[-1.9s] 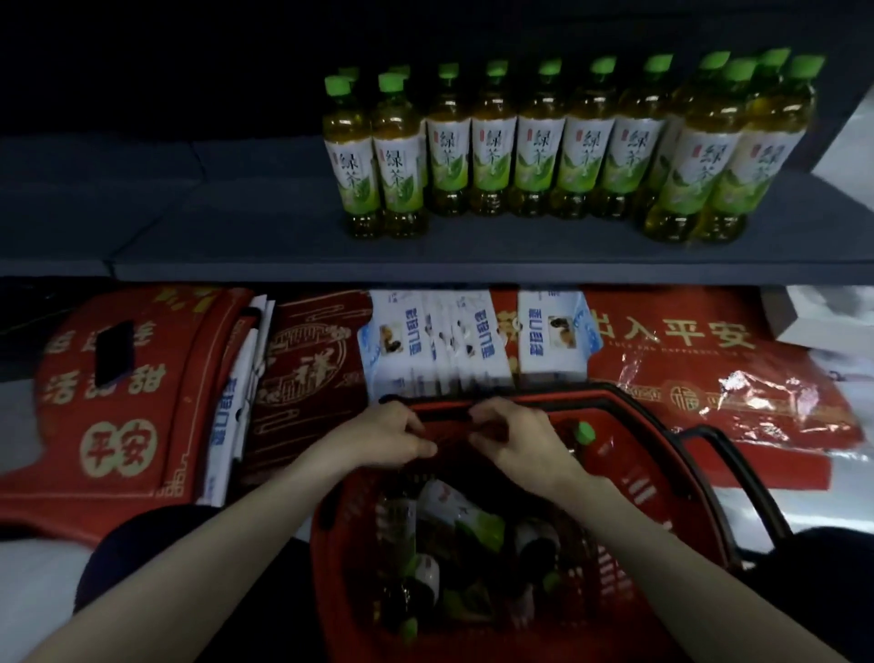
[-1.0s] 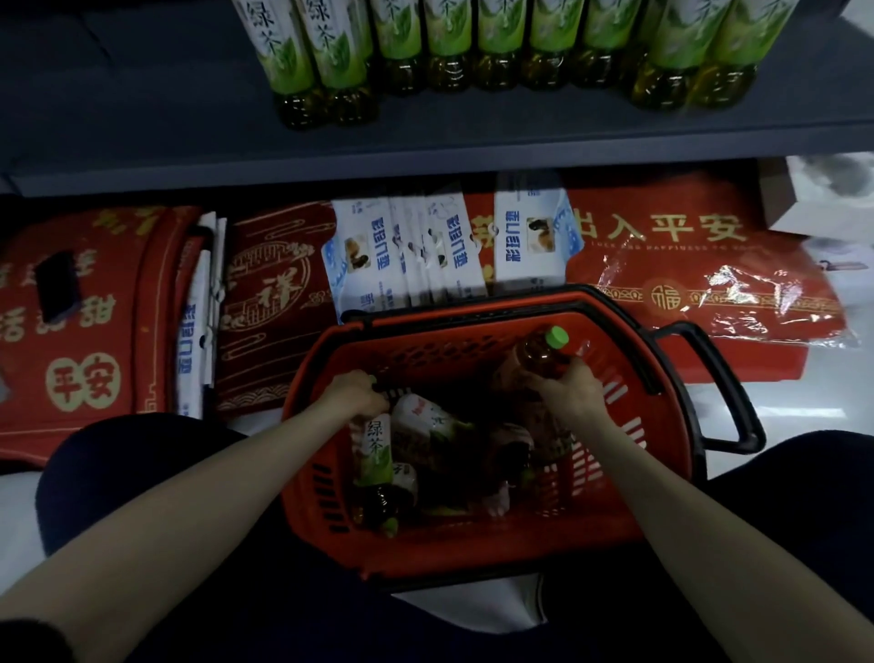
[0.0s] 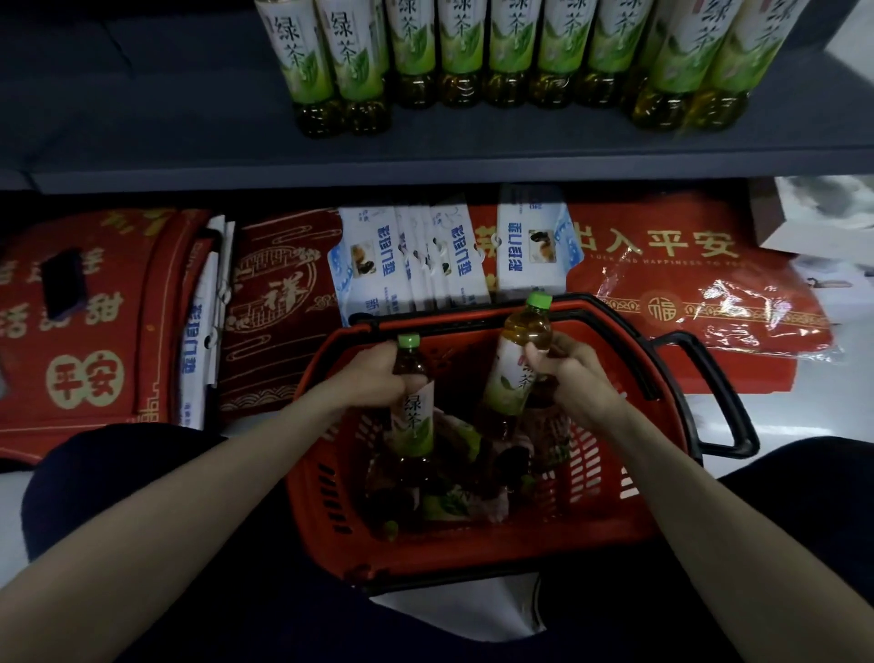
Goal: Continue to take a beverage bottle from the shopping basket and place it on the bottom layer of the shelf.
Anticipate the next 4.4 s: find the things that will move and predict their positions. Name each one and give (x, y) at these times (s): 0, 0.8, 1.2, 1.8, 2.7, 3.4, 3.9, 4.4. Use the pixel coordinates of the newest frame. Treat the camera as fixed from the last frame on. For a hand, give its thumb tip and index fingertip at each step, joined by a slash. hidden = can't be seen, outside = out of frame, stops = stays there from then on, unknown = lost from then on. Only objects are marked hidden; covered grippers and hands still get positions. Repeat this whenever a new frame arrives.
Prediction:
small green tea bottle: (411, 410) (438, 225) (411, 37) (391, 13) (402, 34) (402, 19) (400, 9) (404, 29)
small green tea bottle: (516, 366) (506, 235) (494, 69) (467, 46) (471, 53) (470, 36) (467, 32) (462, 37)
left hand: (430, 380)/(419, 355) (445, 197)/(449, 170) (420, 12)/outside (401, 6)/outside (420, 122)/(386, 102) (413, 97)/(383, 97) (413, 108)/(395, 90) (443, 145)/(441, 121)
right hand: (520, 349)/(516, 341) (501, 213)/(508, 197) (485, 30)/(498, 10) (458, 23)/outside (453, 115)/(486, 81) (449, 100)/(480, 72) (456, 105)/(475, 71) (495, 144)/(505, 131)

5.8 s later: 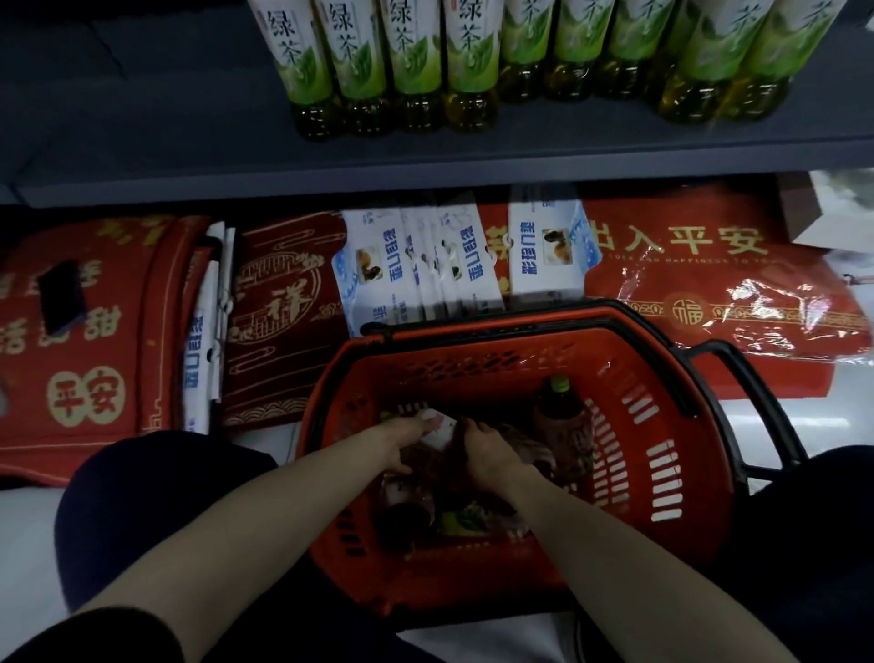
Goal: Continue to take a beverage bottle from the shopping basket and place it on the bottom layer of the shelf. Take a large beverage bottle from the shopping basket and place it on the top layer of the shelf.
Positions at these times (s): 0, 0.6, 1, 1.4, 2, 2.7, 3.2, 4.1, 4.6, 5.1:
large green tea bottle: (440, 440) (447, 421) (493, 387) (514, 302) hidden hidden hidden hidden outside outside
left hand: (446, 420)/(439, 440) (461, 390)/(394, 399) (467, 339)/(446, 329) (498, 316)/(494, 285) outside unknown
right hand: (460, 457)/(470, 423) (483, 440)/(482, 420) (496, 416)/(498, 370) (509, 348)/(513, 303) outside unknown

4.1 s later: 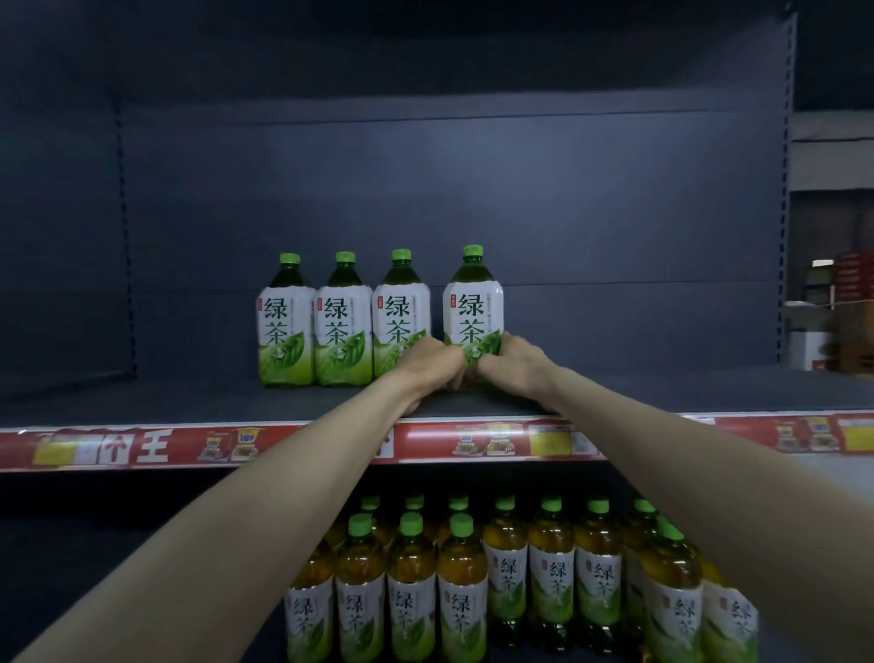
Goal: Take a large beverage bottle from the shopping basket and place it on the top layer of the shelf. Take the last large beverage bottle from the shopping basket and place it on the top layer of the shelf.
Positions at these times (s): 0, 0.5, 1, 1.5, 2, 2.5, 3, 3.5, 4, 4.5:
left hand: (459, 383)/(462, 374) (456, 389)/(457, 376) (451, 378)/(455, 369) (460, 506)/(487, 476) outside outside outside outside outside outside
right hand: (471, 366)/(476, 349) (463, 380)/(469, 346) (470, 367)/(472, 356) (519, 503)/(509, 476) outside outside outside outside outside outside

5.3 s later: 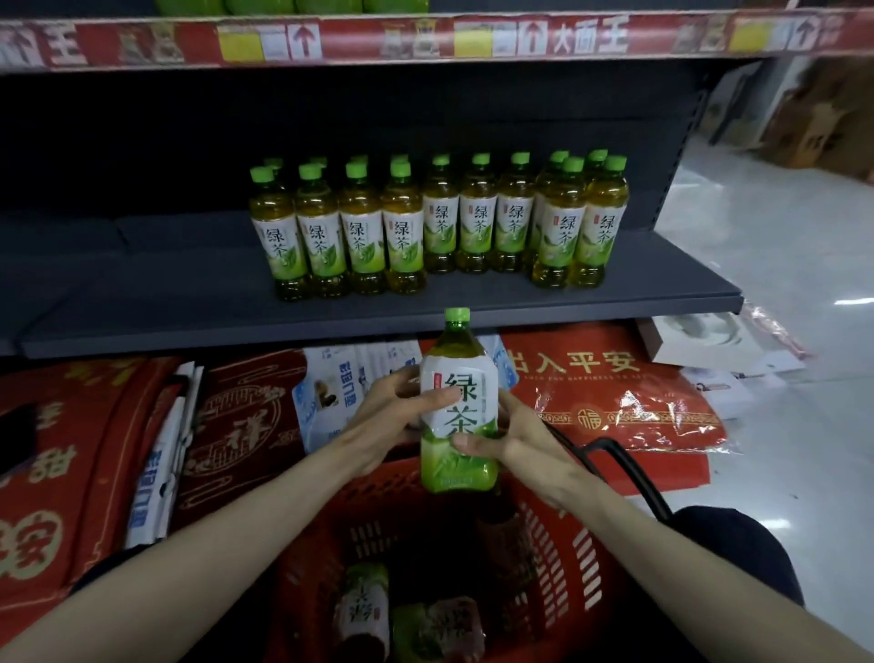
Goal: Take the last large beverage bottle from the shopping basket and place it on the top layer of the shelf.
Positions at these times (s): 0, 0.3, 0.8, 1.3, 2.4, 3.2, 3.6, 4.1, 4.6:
large green tea bottle: (459, 406) (473, 401) (499, 273) outside outside outside outside outside outside
left hand: (459, 397)/(452, 375) (470, 419)/(465, 395) (487, 299)/(490, 273) outside outside outside outside outside outside
right hand: (449, 445)/(462, 395) (464, 440)/(477, 381) (492, 325)/(507, 260) outside outside outside outside outside outside

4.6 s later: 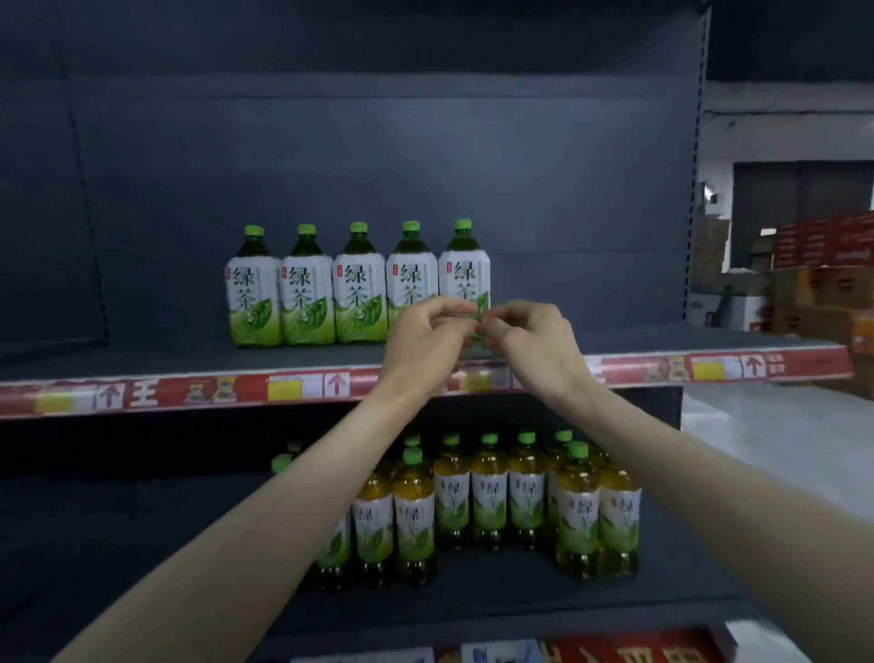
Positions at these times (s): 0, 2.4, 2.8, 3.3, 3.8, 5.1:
large green tea bottle: hidden outside outside outside outside (580, 277)
left hand: (472, 321)/(480, 309) outside outside outside outside (563, 283)/(561, 266)
right hand: (489, 320)/(477, 323) outside outside outside outside (574, 296)/(571, 271)

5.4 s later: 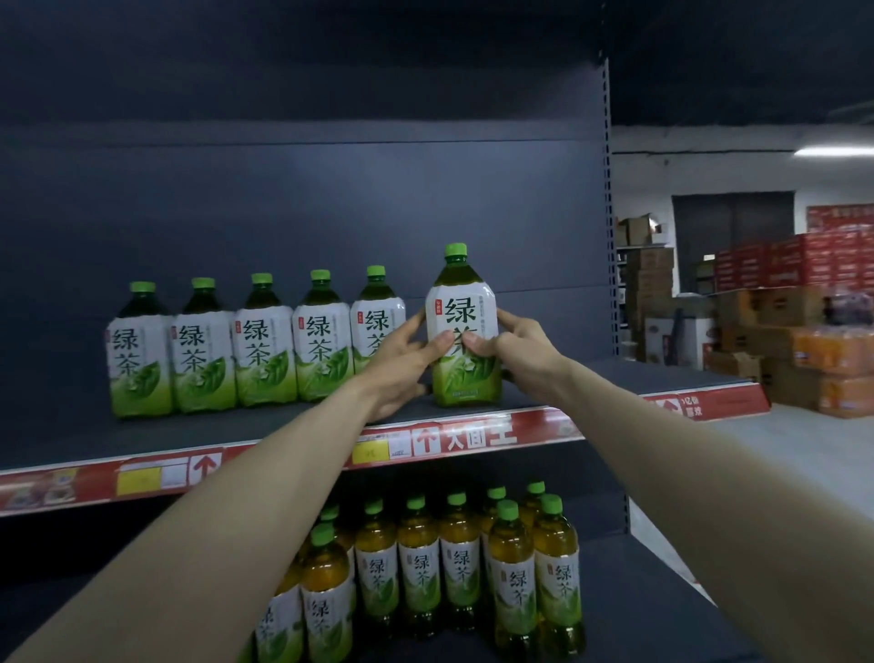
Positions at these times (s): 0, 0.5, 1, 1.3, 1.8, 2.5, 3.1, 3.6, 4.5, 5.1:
large green tea bottle: (462, 328) (459, 327) (447, 326) (436, 327) (432, 328) (420, 340) hidden hidden hidden hidden
left hand: (462, 336)/(446, 312) (451, 377)/(428, 351) (461, 384)/(453, 372) (448, 376)/(444, 372) (436, 372)/(433, 367) (401, 423)/(417, 412) outside outside outside outside
right hand: (465, 345)/(468, 322) (473, 374)/(494, 348) (441, 348)/(453, 356) (432, 345)/(436, 356) (428, 351)/(435, 359) (448, 415)/(434, 421) outside outside outside outside

